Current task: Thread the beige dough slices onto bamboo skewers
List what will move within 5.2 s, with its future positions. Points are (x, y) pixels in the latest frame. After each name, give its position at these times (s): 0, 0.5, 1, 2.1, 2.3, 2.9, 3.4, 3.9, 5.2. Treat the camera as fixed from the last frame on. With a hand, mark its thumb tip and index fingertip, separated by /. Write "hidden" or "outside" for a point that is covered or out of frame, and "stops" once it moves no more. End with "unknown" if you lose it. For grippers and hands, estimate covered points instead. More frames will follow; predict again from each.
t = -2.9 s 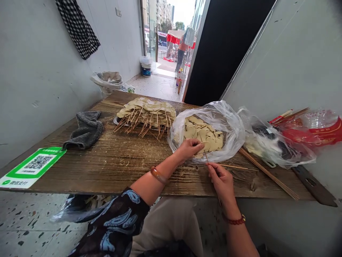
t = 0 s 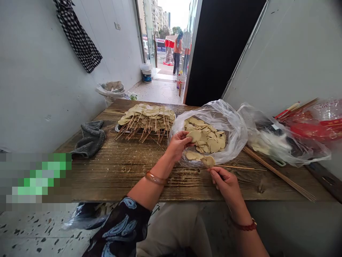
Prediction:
beige dough slice: (194, 136) (195, 135) (195, 137) (198, 141) (198, 140) (199, 141) (211, 146) (202, 143) (210, 152)
left hand: (194, 138)/(190, 135) (195, 138)/(190, 136) (197, 141)/(194, 139) (197, 141)/(193, 140) (198, 141)/(194, 139) (198, 144)/(195, 142) (208, 148)/(209, 149) (205, 144)/(203, 145) (213, 154)/(208, 159)

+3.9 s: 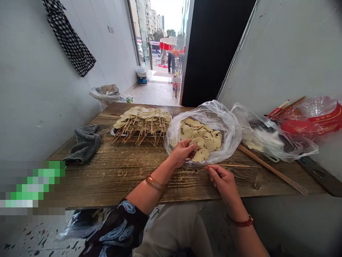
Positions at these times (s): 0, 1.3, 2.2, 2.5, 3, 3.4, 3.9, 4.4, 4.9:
bamboo skewer: (208, 168) (210, 167) (216, 166) (217, 166) (214, 165) (209, 168) (206, 171) stops
beige dough slice: (203, 155) (206, 160) (214, 158) (213, 158) (209, 159) (204, 163) (200, 166) stops
beige dough slice: (198, 143) (206, 152) (214, 153) (213, 152) (209, 152) (202, 154) (198, 157) stops
beige dough slice: hidden hidden hidden (196, 141) (193, 140) (188, 139) (187, 137) (185, 136) (188, 138)
left hand: (201, 145)/(199, 146) (209, 154)/(205, 159) (194, 151)/(197, 148) (193, 147)/(196, 143) (192, 143)/(190, 140) (187, 137)/(185, 138) stops
right hand: (210, 169)/(205, 169) (210, 168)/(206, 170) (216, 164)/(211, 164) (216, 164)/(211, 164) (214, 165)/(210, 167) (209, 169)/(204, 171) (205, 172)/(202, 174) stops

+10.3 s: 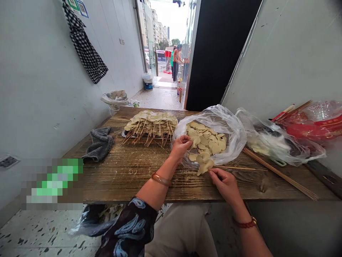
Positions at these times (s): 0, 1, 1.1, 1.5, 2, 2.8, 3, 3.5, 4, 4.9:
bamboo skewer: (209, 171) (210, 171) (210, 170) (210, 170) (210, 170) (216, 169) (215, 169) (210, 169) (211, 169) (225, 165)
beige dough slice: (205, 166) (205, 166) (205, 166) (205, 167) (205, 166) (211, 164) (209, 165) (206, 162) (207, 163) (223, 158)
beige dough slice: (203, 158) (203, 158) (203, 158) (203, 158) (203, 158) (210, 156) (208, 156) (203, 154) (205, 156) (223, 153)
beige dough slice: (195, 141) (196, 142) (196, 142) (196, 142) (197, 142) (205, 147) (206, 145) (201, 144) (204, 147) (222, 148)
left hand: (195, 142)/(191, 141) (195, 141)/(191, 141) (194, 140)/(191, 141) (195, 142)/(192, 142) (194, 143)/(193, 142) (202, 144)/(203, 146) (206, 149)/(205, 150) (202, 144)/(202, 145) (206, 148)/(205, 149) (192, 141)/(194, 140)
right hand: (210, 172)/(207, 174) (211, 172)/(207, 174) (211, 172)/(206, 173) (210, 172)/(206, 174) (210, 172)/(206, 174) (216, 170)/(213, 172) (214, 170)/(210, 171) (211, 171)/(207, 171) (212, 170)/(208, 171) (226, 165)/(222, 164)

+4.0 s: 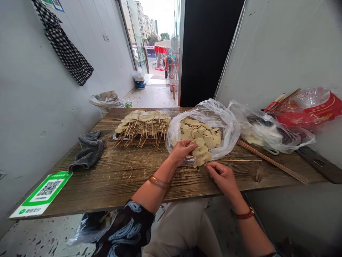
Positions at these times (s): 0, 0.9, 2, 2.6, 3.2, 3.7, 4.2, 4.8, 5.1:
bamboo skewer: (206, 165) (220, 160) (218, 159) (216, 161) (211, 166) (209, 169) stops
beige dough slice: (202, 159) (218, 153) (216, 153) (212, 156) (206, 163) (204, 165) stops
beige dough slice: (200, 153) (218, 148) (216, 148) (211, 149) (203, 155) (201, 158) stops
beige dough slice: (198, 143) (216, 143) (214, 144) (210, 143) (200, 147) (197, 151) stops
left hand: (200, 145)/(199, 146) (186, 139)/(188, 138) (181, 138)/(183, 136) (195, 136)/(190, 134) (188, 135)/(184, 134) stops
right hand: (207, 166)/(204, 168) (221, 160)/(217, 159) (221, 160)/(214, 160) (217, 162)/(211, 163) (212, 167)/(207, 169) (209, 170)/(206, 171) stops

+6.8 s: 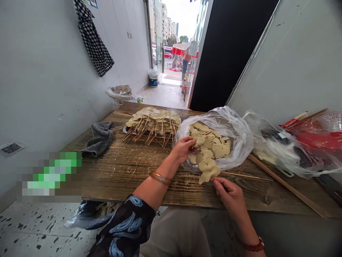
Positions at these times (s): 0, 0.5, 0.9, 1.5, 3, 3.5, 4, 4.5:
bamboo skewer: (214, 179) (213, 178) (214, 177) (217, 177) (211, 176) (213, 175) (219, 171) (211, 169)
beige dough slice: (209, 174) (209, 173) (209, 172) (212, 172) (206, 170) (209, 170) (216, 164) (210, 162)
beige dough slice: (207, 166) (207, 165) (207, 164) (210, 163) (204, 162) (207, 161) (216, 156) (210, 156)
beige dough slice: (205, 157) (205, 156) (205, 156) (207, 156) (202, 156) (205, 155) (217, 151) (212, 150)
beige dough slice: (199, 141) (200, 141) (201, 142) (206, 145) (200, 146) (204, 147) (215, 144) (211, 144)
left hand: (199, 141)/(195, 141) (200, 141)/(197, 141) (201, 142)/(197, 142) (204, 144)/(203, 145) (205, 145)/(204, 148) (204, 142)/(204, 146) (209, 148)/(211, 152) (209, 147)/(207, 146)
right hand: (215, 182)/(210, 181) (215, 181)/(210, 180) (215, 180)/(210, 180) (218, 179)/(213, 178) (213, 180)/(208, 179) (216, 178)/(210, 176) (221, 173)/(215, 171) (212, 171)/(207, 171)

